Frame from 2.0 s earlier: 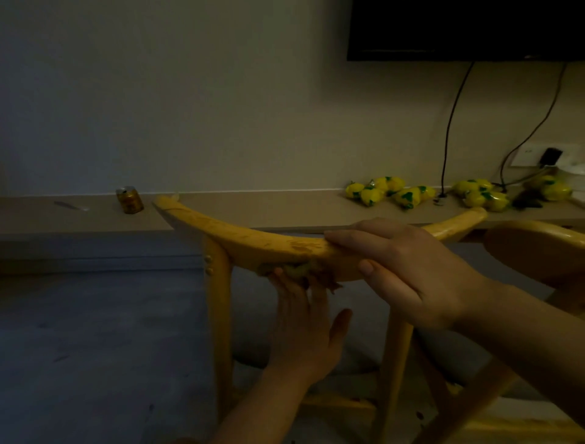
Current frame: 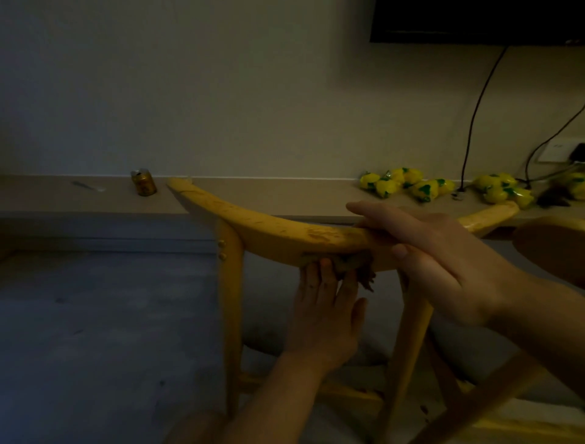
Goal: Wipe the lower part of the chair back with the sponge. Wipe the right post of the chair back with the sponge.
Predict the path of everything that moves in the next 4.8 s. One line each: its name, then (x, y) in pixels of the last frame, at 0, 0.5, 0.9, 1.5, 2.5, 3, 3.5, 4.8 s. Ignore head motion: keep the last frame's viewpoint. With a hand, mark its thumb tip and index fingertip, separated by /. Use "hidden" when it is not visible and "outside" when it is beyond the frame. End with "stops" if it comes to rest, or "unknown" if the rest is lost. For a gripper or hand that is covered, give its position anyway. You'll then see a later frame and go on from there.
small olive-green sponge: hidden hidden hidden (363, 266) (395, 287) (393, 366) (422, 391) (402, 271)
right hand: (389, 239)/(355, 217) (390, 242)/(356, 216) (390, 243)/(356, 216) (412, 247)/(390, 202) (443, 302)/(423, 285) (460, 385)/(444, 373) (494, 370)/(464, 309) (387, 282)/(401, 267)

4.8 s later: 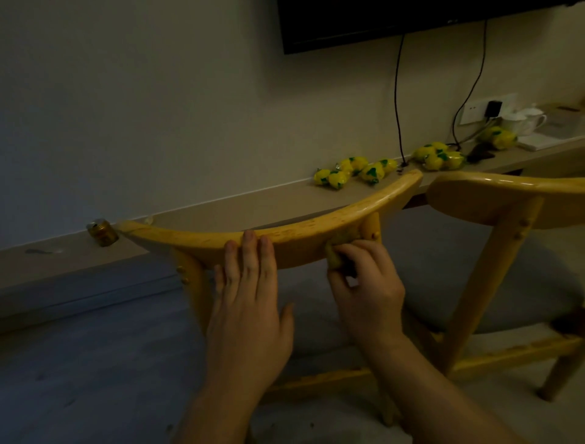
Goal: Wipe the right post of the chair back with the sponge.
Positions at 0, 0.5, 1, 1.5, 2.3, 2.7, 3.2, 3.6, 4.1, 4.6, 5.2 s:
small olive-green sponge: (344, 251) (345, 253) (320, 269) (298, 273) (314, 261) (383, 234) (372, 235) (373, 247) (373, 252) (371, 245) (378, 274)
left hand: (295, 304)/(260, 238) (297, 305)/(259, 238) (301, 302)/(258, 238) (290, 294)/(259, 237) (289, 307)/(259, 238) (304, 308)/(260, 238) (329, 291)/(300, 217) (326, 286)/(299, 217) stops
right hand: (334, 264)/(342, 248) (341, 272)/(344, 253) (317, 282)/(319, 264) (297, 284)/(297, 270) (314, 274)/(316, 253) (391, 252)/(394, 231) (371, 259)/(370, 232) (382, 270)/(374, 249) (371, 275)/(366, 255) (380, 267)/(373, 250) (382, 301)/(372, 286)

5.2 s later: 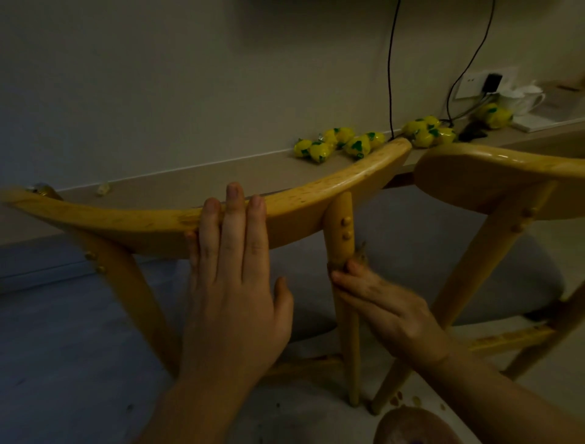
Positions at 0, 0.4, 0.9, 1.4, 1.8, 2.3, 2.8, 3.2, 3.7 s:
small olive-green sponge: (348, 265) (352, 245) (347, 225) (346, 272) (351, 278) (360, 272) (360, 249) (361, 283) (360, 281)
right hand: (350, 297)/(340, 279) (355, 272)/(347, 253) (356, 256)/(347, 238) (347, 302)/(337, 287) (354, 308)/(342, 294) (362, 298)/(354, 281) (374, 262)/(367, 240) (374, 297)/(367, 274) (369, 295)/(365, 272)

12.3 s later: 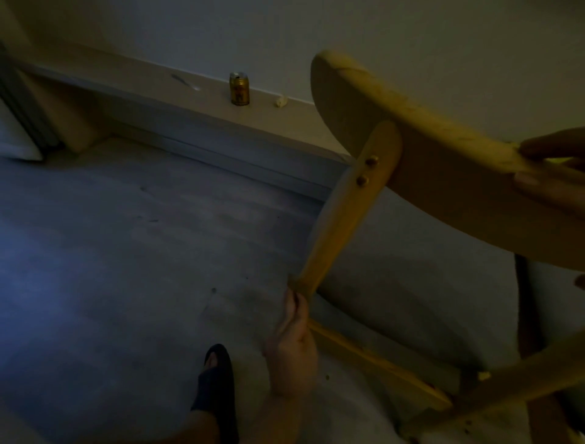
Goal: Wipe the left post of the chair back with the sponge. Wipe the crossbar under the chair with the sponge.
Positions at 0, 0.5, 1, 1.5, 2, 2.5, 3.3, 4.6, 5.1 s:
small olive-green sponge: hidden hidden hidden (348, 327) (365, 330) (338, 353) (335, 330) (325, 322) (344, 333)

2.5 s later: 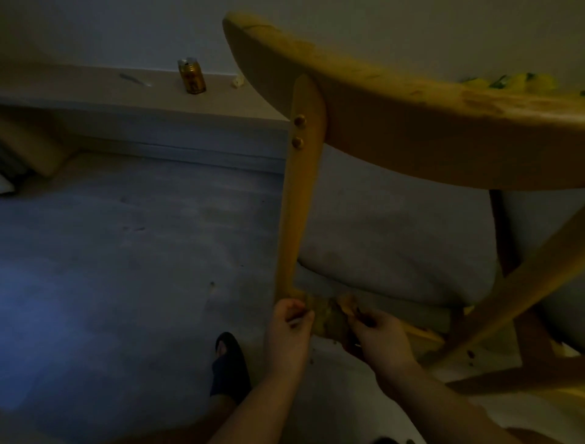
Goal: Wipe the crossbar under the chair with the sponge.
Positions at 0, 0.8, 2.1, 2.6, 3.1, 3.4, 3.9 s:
small olive-green sponge: (327, 317) (325, 297) (315, 292) (334, 298) (345, 303) (378, 314) (378, 314)
left hand: (310, 310)/(307, 305) (304, 318)/(308, 293) (288, 325)/(292, 295) (301, 324)/(302, 292) (307, 321)/(303, 287) (301, 324)/(302, 288) (298, 322)/(302, 287)
right hand: (349, 317)/(344, 320) (327, 332)/(315, 297) (304, 317)/(295, 282) (320, 328)/(313, 288) (328, 330)/(325, 288) (365, 342)/(360, 298) (366, 343)/(359, 298)

